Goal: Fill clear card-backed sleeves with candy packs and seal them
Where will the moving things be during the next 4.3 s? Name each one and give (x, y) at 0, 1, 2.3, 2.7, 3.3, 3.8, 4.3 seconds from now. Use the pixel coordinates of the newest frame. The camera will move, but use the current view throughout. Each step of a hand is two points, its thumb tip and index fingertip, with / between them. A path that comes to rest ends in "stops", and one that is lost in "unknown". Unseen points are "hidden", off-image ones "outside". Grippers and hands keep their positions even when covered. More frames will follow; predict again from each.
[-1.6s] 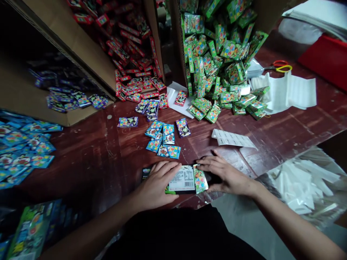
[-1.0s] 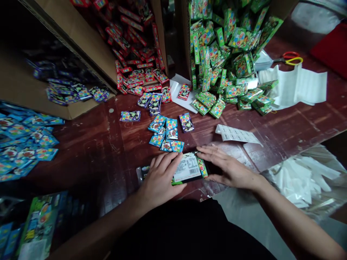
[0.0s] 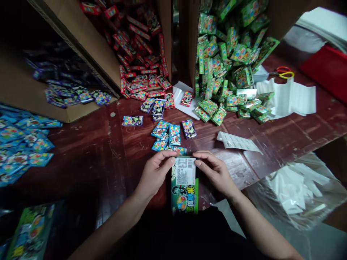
clear sleeve with green printed card: (185, 185) (201, 183) (213, 181) (210, 181) (211, 181) (212, 185) (208, 192)
white sheet of sealing stickers: (239, 142) (239, 142) (234, 143) (238, 143) (240, 142) (236, 150) (236, 150)
left hand: (176, 158)/(178, 153) (203, 162)/(201, 162) (225, 158)/(224, 156) (225, 158)/(223, 156) (226, 159)/(223, 156) (223, 162)/(225, 159) (215, 171)/(214, 165)
right hand: (197, 163)/(193, 157) (225, 157)/(219, 156) (248, 138)/(249, 136) (252, 133)/(252, 141) (253, 132)/(249, 125) (265, 148)/(268, 127) (223, 170)/(238, 143)

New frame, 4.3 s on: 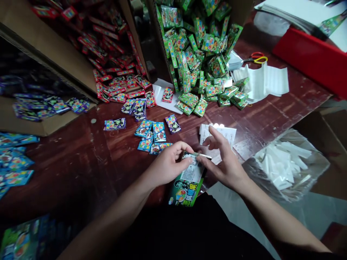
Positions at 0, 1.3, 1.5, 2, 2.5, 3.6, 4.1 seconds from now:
clear sleeve with green printed card: (188, 181) (165, 182) (165, 188) (161, 192) (163, 191) outside outside
left hand: (194, 160)/(193, 155) (160, 173)/(155, 156) (154, 168)/(154, 165) (154, 166)/(154, 165) (156, 172)/(156, 170) outside (43, 255)/(14, 242)
right hand: (201, 158)/(208, 129) (174, 162)/(180, 134) (174, 166)/(177, 140) (164, 163)/(172, 132) (170, 161)/(166, 158) (41, 206)/(49, 205) (113, 156)/(108, 141)

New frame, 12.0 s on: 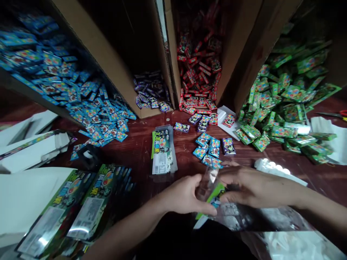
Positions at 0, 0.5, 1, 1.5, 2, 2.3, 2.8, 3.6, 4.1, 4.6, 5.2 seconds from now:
stack of empty card-backed sleeves: (163, 150) (163, 150) (163, 150) (164, 150) (161, 139) stops
clear sleeve with green printed card: (209, 196) (197, 182) (196, 181) (226, 182) (205, 190) (189, 187) (187, 177) (188, 174) (188, 174) (188, 174) (190, 169)
purple candy pack: (182, 128) (182, 128) (182, 128) (182, 128) (182, 128) (182, 128) (182, 128) (182, 127) (232, 176) (230, 180) (234, 179)
blue candy pack: (214, 162) (214, 162) (214, 162) (214, 162) (214, 162) (214, 162) (214, 162) (215, 141) (243, 190) (255, 181) (222, 177)
left hand: (216, 212)/(213, 186) (202, 173)/(202, 176) (204, 172)/(200, 165) (178, 178)/(164, 159) (170, 162)/(164, 147) (195, 207)/(203, 194) (206, 192)/(209, 170) (183, 128)/(182, 117) (238, 182)/(233, 168) (226, 198)/(232, 159) (193, 170)/(199, 150)
right hand: (223, 197)/(218, 198) (205, 173)/(206, 158) (208, 165)/(208, 157) (228, 158)/(227, 163) (193, 171)/(196, 170) (178, 173)/(177, 170) (219, 121)/(217, 121) (212, 140)/(213, 129) (252, 173)/(253, 183) (249, 192)/(254, 165) (227, 185)/(227, 157)

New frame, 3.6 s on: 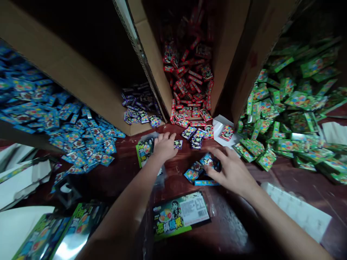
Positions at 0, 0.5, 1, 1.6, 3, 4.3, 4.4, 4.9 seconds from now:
clear sleeve with green printed card: (181, 216) (181, 216) (181, 216) (182, 211) (188, 232) (179, 240) (177, 240) (181, 242)
purple candy pack: (175, 145) (236, 212) (233, 217) (238, 218) hidden (228, 220) (227, 219) (225, 231)
blue candy pack: (211, 165) (251, 226) (265, 219) (223, 214) (242, 231) (216, 215) (215, 214) (213, 230)
red candy pack: (227, 133) (227, 133) (227, 133) (227, 133) (270, 234) hidden hidden hidden
green candy pack: (267, 158) (267, 158) (267, 158) (267, 158) (295, 246) (271, 243) stops
left hand: (176, 146)/(174, 134) (244, 224)/(236, 201) (230, 242)/(234, 191) (187, 206)/(193, 180) (271, 227)/(293, 214) (189, 250)/(189, 200) (188, 252)/(188, 201) (194, 250)/(195, 207)
right hand: (207, 167)/(209, 151) (260, 207)/(264, 219) (259, 239)/(262, 200) (230, 229)/(227, 187) outside/(305, 219) (218, 230)/(216, 200) (217, 230)/(216, 200) (218, 250)/(212, 214)

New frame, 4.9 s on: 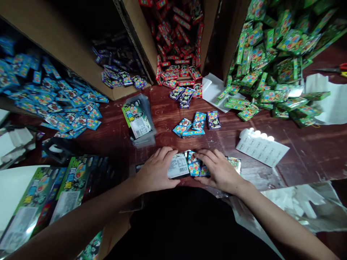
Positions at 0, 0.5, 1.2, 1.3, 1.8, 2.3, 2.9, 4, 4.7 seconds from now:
clear sleeve with green printed card: (164, 168) (169, 165) (171, 158) (174, 161) (175, 160) (182, 161) (183, 160) (207, 153) (196, 152)
purple candy pack: (204, 166) (204, 165) (207, 155) (206, 155) (200, 162) (202, 165) hidden hidden hidden
red candy pack: hidden (216, 168) (219, 159) (218, 159) (220, 161) (215, 171) (213, 157) hidden hidden
green candy pack: (234, 165) hidden hidden hidden hidden (228, 174) (225, 161) (218, 134) hidden
left hand: (178, 180)/(180, 152) (176, 178)/(181, 153) (179, 173)/(180, 149) (180, 174)/(182, 150) (180, 176)/(186, 150) (186, 177)/(195, 151) (187, 176)/(194, 151) (208, 155)/(196, 132) (189, 144)/(187, 130)
right hand: (197, 177)/(194, 155) (209, 180)/(203, 153) (208, 169)/(210, 145) (208, 170)/(210, 145) (215, 181)/(216, 145) (219, 184)/(213, 159) (216, 173)/(213, 149) (221, 151)/(219, 134) (210, 148)/(210, 136)

